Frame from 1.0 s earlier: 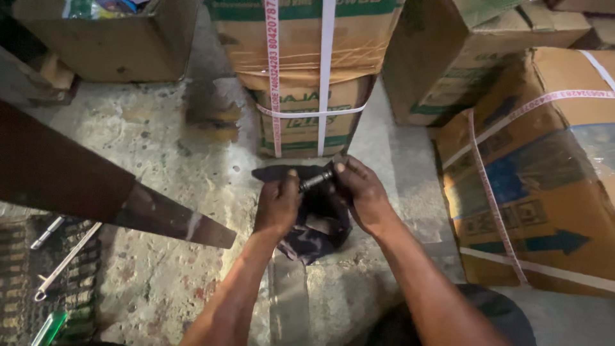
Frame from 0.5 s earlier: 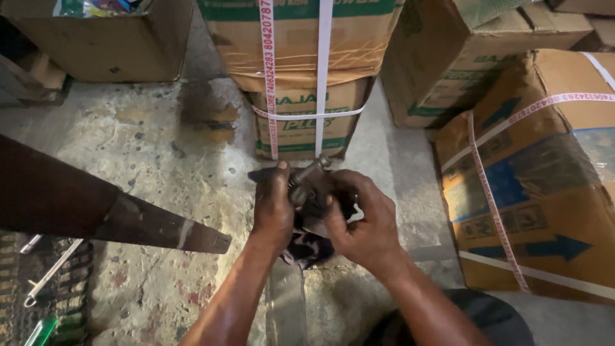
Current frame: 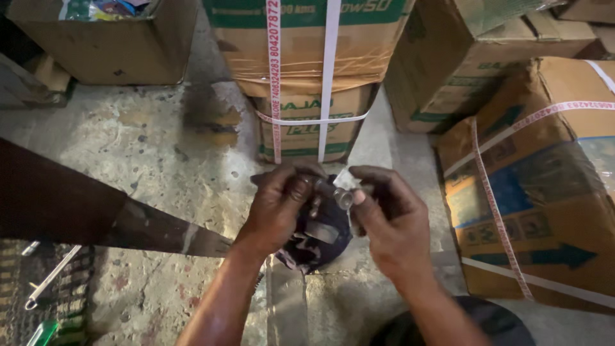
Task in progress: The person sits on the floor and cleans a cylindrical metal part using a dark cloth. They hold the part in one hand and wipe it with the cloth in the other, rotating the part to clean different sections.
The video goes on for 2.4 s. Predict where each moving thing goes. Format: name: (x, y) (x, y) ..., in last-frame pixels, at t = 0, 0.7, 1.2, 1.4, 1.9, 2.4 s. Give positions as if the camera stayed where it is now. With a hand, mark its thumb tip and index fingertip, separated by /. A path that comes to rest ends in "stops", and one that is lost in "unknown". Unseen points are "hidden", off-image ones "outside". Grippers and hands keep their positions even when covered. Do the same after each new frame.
cylindrical metal part: (330, 190) (345, 214) (329, 204) (339, 212) (304, 198) (323, 214)
small dark abrasive cloth piece: (349, 183) (352, 197) (359, 197) (342, 200) (337, 232) (370, 184)
left hand: (309, 180)/(319, 175) (333, 187)/(349, 198) (308, 173)/(329, 187) (317, 177)/(333, 192) (292, 159)/(307, 191) (299, 165)/(316, 191)
right hand: (357, 196)/(354, 175) (357, 208)/(358, 192) (363, 209)/(364, 189) (352, 212)/(357, 197) (336, 228)/(332, 213) (386, 184)/(386, 165)

